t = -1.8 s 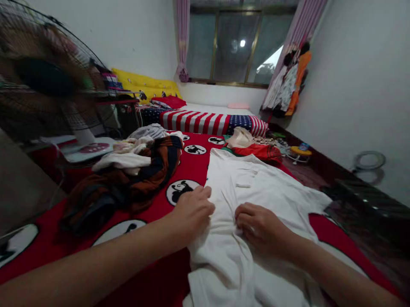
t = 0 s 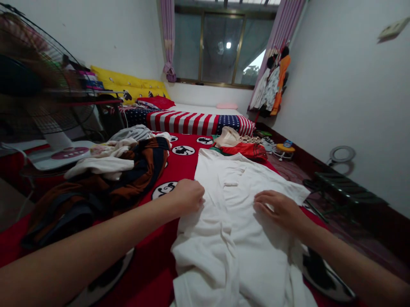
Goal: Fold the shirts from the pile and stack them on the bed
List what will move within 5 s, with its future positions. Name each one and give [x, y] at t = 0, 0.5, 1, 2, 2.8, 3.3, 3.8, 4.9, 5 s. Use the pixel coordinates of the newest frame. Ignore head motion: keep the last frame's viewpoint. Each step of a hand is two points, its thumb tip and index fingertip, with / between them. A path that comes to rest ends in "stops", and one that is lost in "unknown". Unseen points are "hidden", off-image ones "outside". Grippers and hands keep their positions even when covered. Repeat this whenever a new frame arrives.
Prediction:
white T-shirt with blue lettering: [237, 220] [242, 217] [234, 221] [227, 224] [225, 225] [225, 214] [223, 206] [225, 211] [226, 211]
left hand: [206, 200]/[201, 198] [227, 196]/[227, 184] [224, 190]/[224, 172] [229, 172]/[222, 165] [227, 169]/[226, 169] [222, 174]/[219, 177] [221, 171]/[219, 174] [219, 177]/[217, 169] [218, 177]/[216, 169]
right hand: [258, 203]/[253, 202] [290, 183]/[296, 189] [244, 151]/[245, 155] [269, 251]/[271, 255] [257, 242]/[263, 252] [239, 166]/[240, 167] [219, 159]/[218, 160] [244, 159]/[243, 159] [243, 157]/[243, 158]

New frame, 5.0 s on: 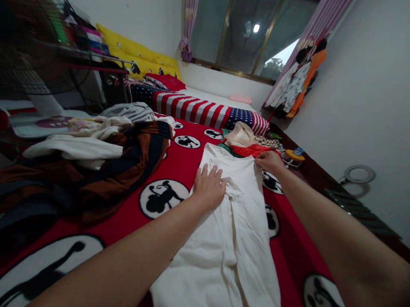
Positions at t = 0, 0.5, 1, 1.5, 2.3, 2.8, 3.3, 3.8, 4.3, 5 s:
white T-shirt with blue lettering: [225, 222] [226, 221] [225, 222] [222, 227] [227, 242] [235, 174] [253, 199] [228, 253] [224, 251] [231, 262]
left hand: [225, 182]/[223, 171] [225, 183]/[222, 170] [225, 181]/[221, 169] [219, 182]/[221, 175] [184, 273]/[199, 287] [212, 170]/[205, 161] [202, 229]/[217, 214] [193, 204]/[177, 214] [215, 185]/[212, 186] [220, 214]/[220, 197]
right hand: [256, 161]/[255, 162] [246, 156]/[245, 155] [222, 157]/[219, 157] [248, 186]/[241, 181] [278, 304]/[262, 296] [258, 187]/[259, 179] [300, 234]/[289, 214] [250, 212]/[243, 203] [219, 184]/[214, 179] [240, 192]/[233, 176]

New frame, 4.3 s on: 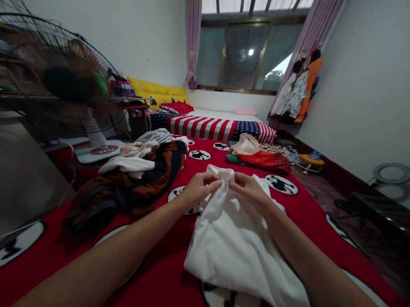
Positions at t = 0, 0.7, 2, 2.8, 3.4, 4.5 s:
white T-shirt with blue lettering: [236, 235] [240, 238] [237, 233] [236, 227] [238, 223] [240, 220]
left hand: [224, 183]/[222, 185] [230, 204]/[229, 192] [241, 185]/[246, 172] [251, 176]/[244, 151] [251, 174]/[243, 157] [248, 169]/[250, 152]
right hand: [227, 182]/[224, 180] [242, 184]/[236, 174] [276, 209]/[277, 207] [260, 179]/[261, 186] [270, 171]/[265, 169] unknown

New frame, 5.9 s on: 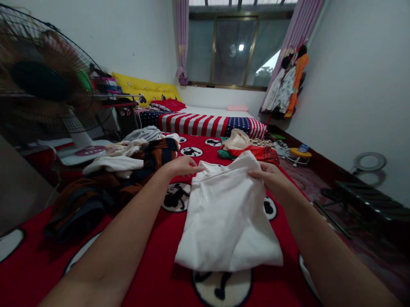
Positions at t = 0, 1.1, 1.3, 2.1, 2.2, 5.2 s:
white T-shirt with blue lettering: [227, 217] [234, 232] [232, 220] [228, 205] [227, 205] [241, 192]
left hand: [208, 170]/[198, 174] [225, 236]/[225, 223] [231, 169]/[227, 160] [205, 173]/[206, 168] [204, 175]/[205, 169] [200, 172]/[204, 167]
right hand: [246, 176]/[244, 173] [272, 223]/[258, 229] [260, 183]/[253, 176] [250, 180]/[249, 171] [251, 180]/[249, 172] [271, 167]/[271, 157]

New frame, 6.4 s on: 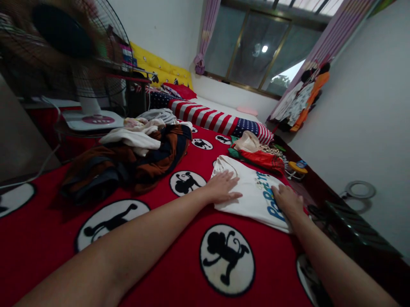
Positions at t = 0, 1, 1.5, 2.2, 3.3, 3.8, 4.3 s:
white T-shirt with blue lettering: [251, 193] [252, 192] [256, 118] [264, 151] stops
cream shirt with yellow and pink print: [133, 136] [133, 136] [133, 136] [133, 136] [136, 133] [181, 135] [205, 173]
left hand: [239, 193]/[236, 178] [208, 170]/[206, 162] [207, 169]/[206, 162] [207, 169]/[206, 162] [162, 137]/[154, 134] [221, 140]/[223, 143] [189, 136]/[193, 129]
right hand: [273, 188]/[277, 189] [278, 184]/[283, 172] [275, 92]/[276, 84] [255, 175]/[253, 171] [226, 190]/[223, 190] [237, 180]/[233, 176] [244, 179]/[239, 177]

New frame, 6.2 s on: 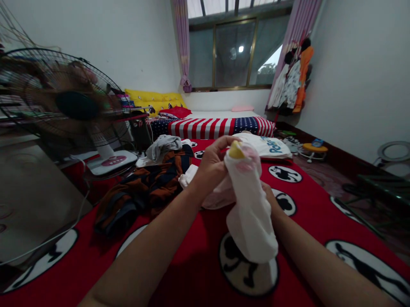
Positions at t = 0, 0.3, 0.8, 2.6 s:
cream shirt with yellow and pink print: [242, 196] [238, 174] [231, 183] [235, 187]
left hand: [248, 161]/[242, 148] [209, 145]/[209, 142] [203, 162]/[205, 158] [194, 167]/[194, 163]
right hand: [246, 181]/[246, 183] [285, 164]/[284, 169] [268, 173]/[270, 169] [293, 169]/[285, 166]

